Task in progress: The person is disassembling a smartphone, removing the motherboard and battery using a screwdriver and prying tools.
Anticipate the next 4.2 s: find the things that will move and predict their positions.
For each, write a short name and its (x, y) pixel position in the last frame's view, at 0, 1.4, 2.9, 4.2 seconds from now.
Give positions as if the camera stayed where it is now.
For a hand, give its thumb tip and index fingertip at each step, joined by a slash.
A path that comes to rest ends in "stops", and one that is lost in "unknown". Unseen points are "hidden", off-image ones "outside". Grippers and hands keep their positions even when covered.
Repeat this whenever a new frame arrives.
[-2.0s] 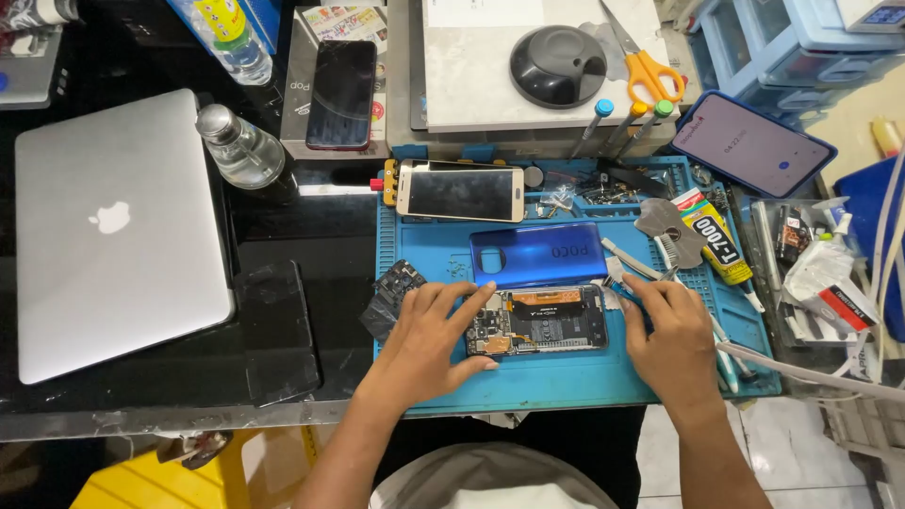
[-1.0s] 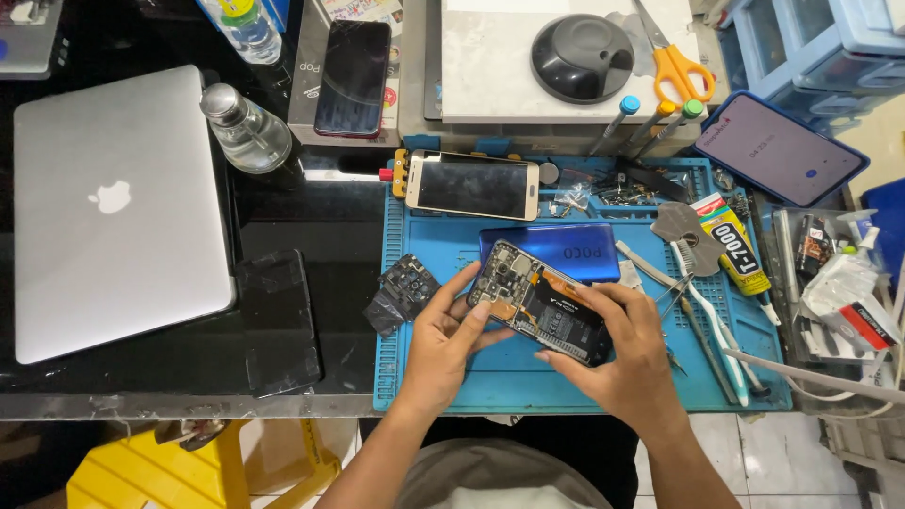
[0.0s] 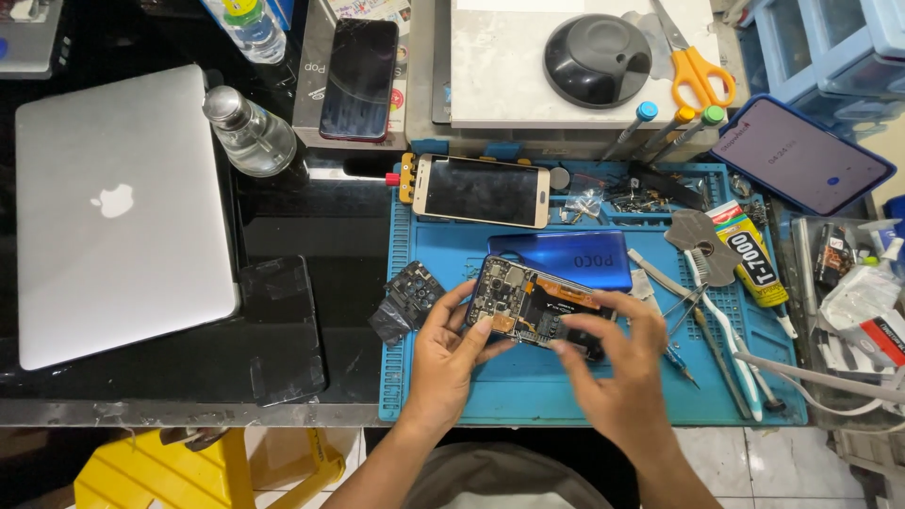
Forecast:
left hand: (487, 321)/(477, 284) (474, 307)/(482, 284) stops
right hand: (556, 349)/(570, 322) (594, 367)/(593, 341) (597, 372)/(587, 338) (597, 371)/(595, 336)

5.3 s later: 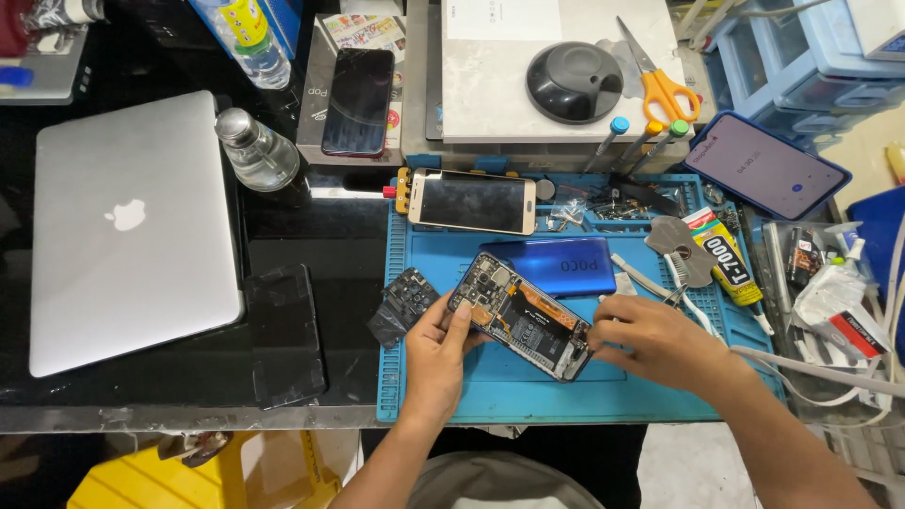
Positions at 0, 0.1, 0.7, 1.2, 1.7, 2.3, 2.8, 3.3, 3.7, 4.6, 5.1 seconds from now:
opened smartphone body: (519, 317) (520, 317) (517, 318) (502, 305) (508, 299) (508, 316) (510, 338) (526, 349) stops
small charging circuit board: (581, 349) (588, 342) (600, 352) (596, 333) (593, 320) stops
black ribbon flex cable: (536, 317) (536, 317) (534, 315) (517, 300) (524, 295) (523, 311) (524, 346) (536, 361) stops
left hand: (466, 305)/(474, 288) (465, 305)/(471, 287) (453, 307)/(463, 292) (431, 308)/(439, 295) (441, 316)/(432, 292) (466, 333)/(451, 292) (505, 345)/(458, 284) (521, 357)/(487, 291) stops
right hand: (597, 354)/(600, 349) (601, 346)/(607, 351) (614, 355)/(619, 347) (625, 334)/(624, 332) (622, 334)/(624, 298) (586, 341)/(581, 301) (573, 368)/(573, 320) (553, 331)/(552, 319) stops

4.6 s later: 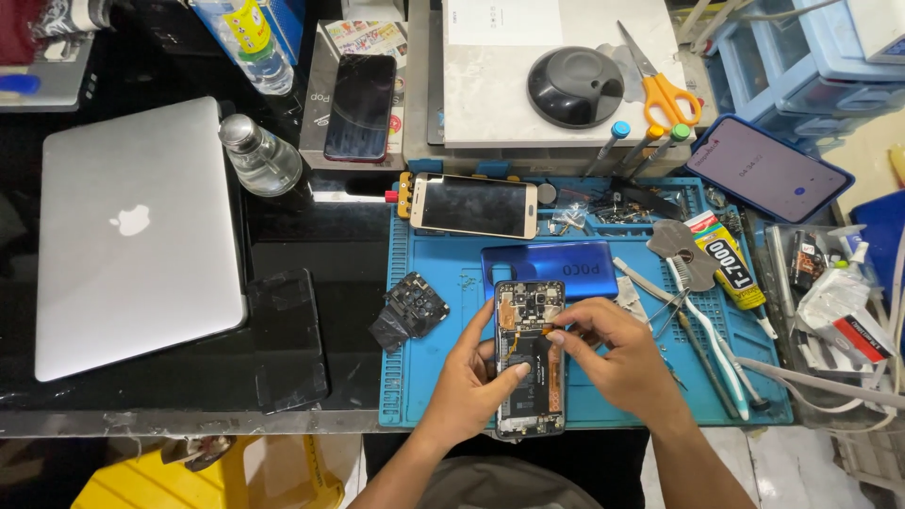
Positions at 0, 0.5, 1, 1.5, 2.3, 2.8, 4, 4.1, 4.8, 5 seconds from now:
opened smartphone body: (530, 358) (531, 357) (532, 356) (524, 349) (516, 335) (504, 320) (495, 329) (490, 326) (500, 339) (499, 338)
black ribbon flex cable: (540, 369) (541, 368) (541, 368) (542, 371) (550, 378) (518, 330) (513, 318) (508, 315) (519, 321) (519, 320)
left hand: (524, 365)/(492, 298) (525, 365)/(495, 297) (526, 363)/(493, 296) (519, 358)/(479, 293) (511, 354)/(465, 291) (491, 336)/(452, 295) (509, 355)/(502, 323) (508, 354)/(491, 323) (529, 375)/(487, 423) (529, 367)/(523, 337)
right hand: (554, 338)/(552, 328) (555, 341)/(550, 328) (558, 337)/(560, 337) (575, 371)/(574, 364) (589, 425)/(583, 409) (601, 364)/(605, 327) (591, 352)/(589, 307) (586, 349)/(592, 304) (569, 335)/(589, 308) (570, 335)/(593, 308)

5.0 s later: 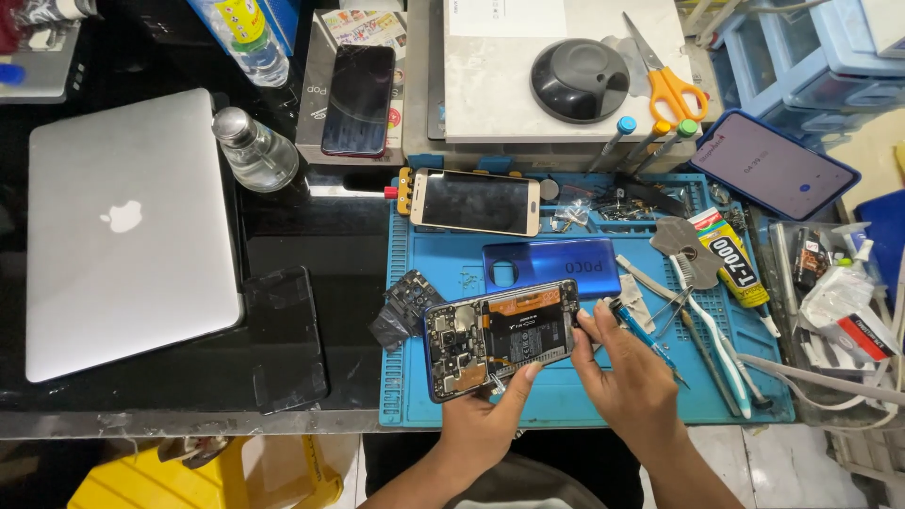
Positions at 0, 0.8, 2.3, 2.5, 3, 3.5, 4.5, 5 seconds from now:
left hand: (532, 369)/(525, 338) (508, 356)/(499, 322) (515, 358)/(513, 341) (518, 362)/(516, 345) (505, 355)/(489, 318) (508, 366)/(500, 385) (518, 371)/(506, 408) (525, 373)/(506, 416)
right hand: (574, 336)/(598, 310) (594, 360)/(596, 307) (594, 338)/(600, 320) (584, 336)/(588, 314) (603, 348)/(594, 311) (611, 355)/(622, 335) (586, 345)/(578, 316) (573, 324)/(581, 321)

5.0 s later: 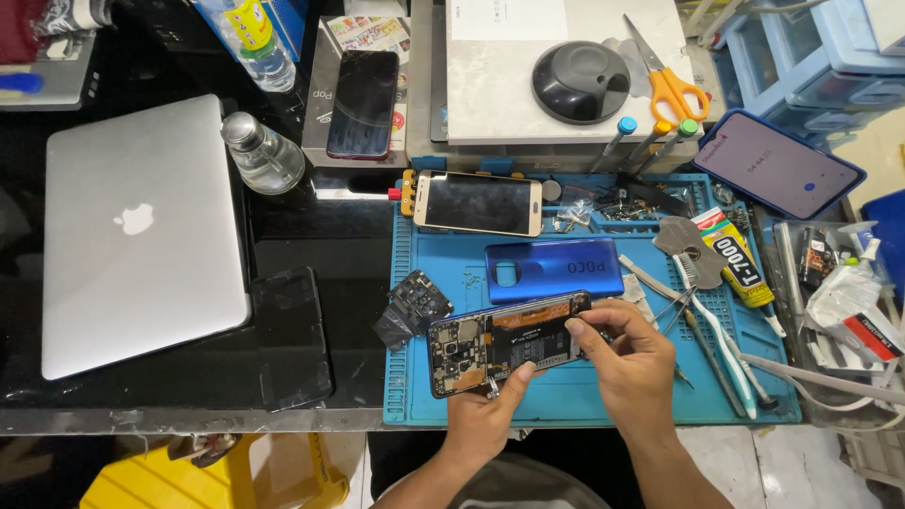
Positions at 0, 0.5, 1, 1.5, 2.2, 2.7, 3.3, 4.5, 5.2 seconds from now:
opened smartphone body: (509, 344) (496, 333) (472, 327) (476, 334) (490, 340) (491, 335) (496, 312) (539, 350) (518, 343)
black ribbon flex cable: (529, 332) (542, 320) (607, 293) hidden hidden hidden hidden hidden hidden
left hand: (526, 374)/(508, 416) (515, 360)/(516, 362) (482, 356)/(458, 317) (485, 367)/(469, 343) (516, 371)/(510, 379) (513, 366)/(472, 406) (499, 345)/(483, 328) (516, 364)/(507, 314) (513, 340)/(495, 292)
right hand: (573, 324)/(582, 321) (599, 332)/(608, 329) (657, 313)/(660, 300) (575, 347)/(568, 328) (584, 358)/(594, 308) (576, 361)/(600, 297) (559, 373)/(585, 312) (576, 375)/(584, 325) (560, 350)/(568, 301)

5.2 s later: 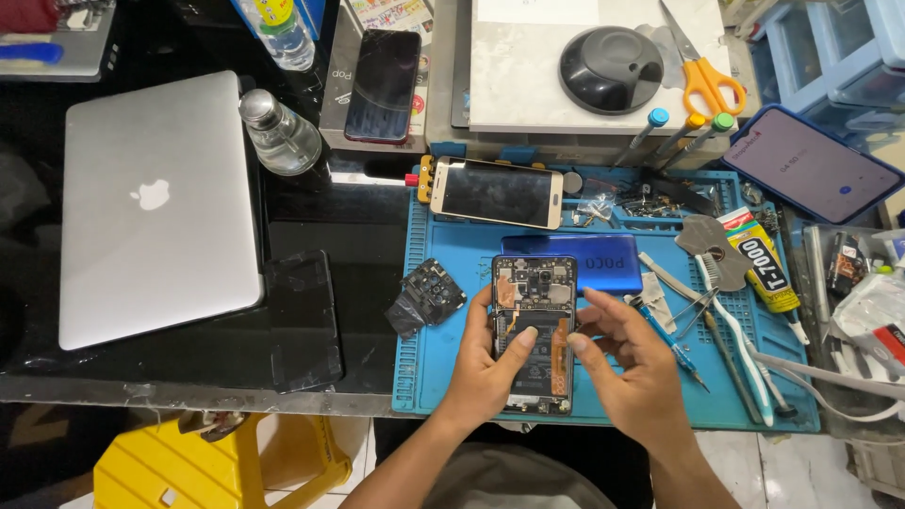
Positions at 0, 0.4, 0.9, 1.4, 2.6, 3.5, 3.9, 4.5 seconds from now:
opened smartphone body: (533, 335) (540, 338) (535, 339) (545, 350) (525, 339) (514, 347) stops
blue precision screwdriver: (669, 342) (669, 342) (669, 342) hidden (636, 289) (679, 283) (587, 262) (556, 256)
left hand: (529, 332)/(512, 282) (533, 333)/(517, 285) (529, 335)/(514, 290) (534, 344)/(526, 294) (526, 335)/(506, 292) (517, 344)/(529, 312) stops
right hand: (575, 345)/(586, 295) (564, 322)/(566, 303) (585, 313)/(588, 290) (590, 323)/(573, 304) (634, 310)/(642, 286) (680, 305)/(711, 282) (596, 298)/(644, 263) (568, 299)/(614, 259)

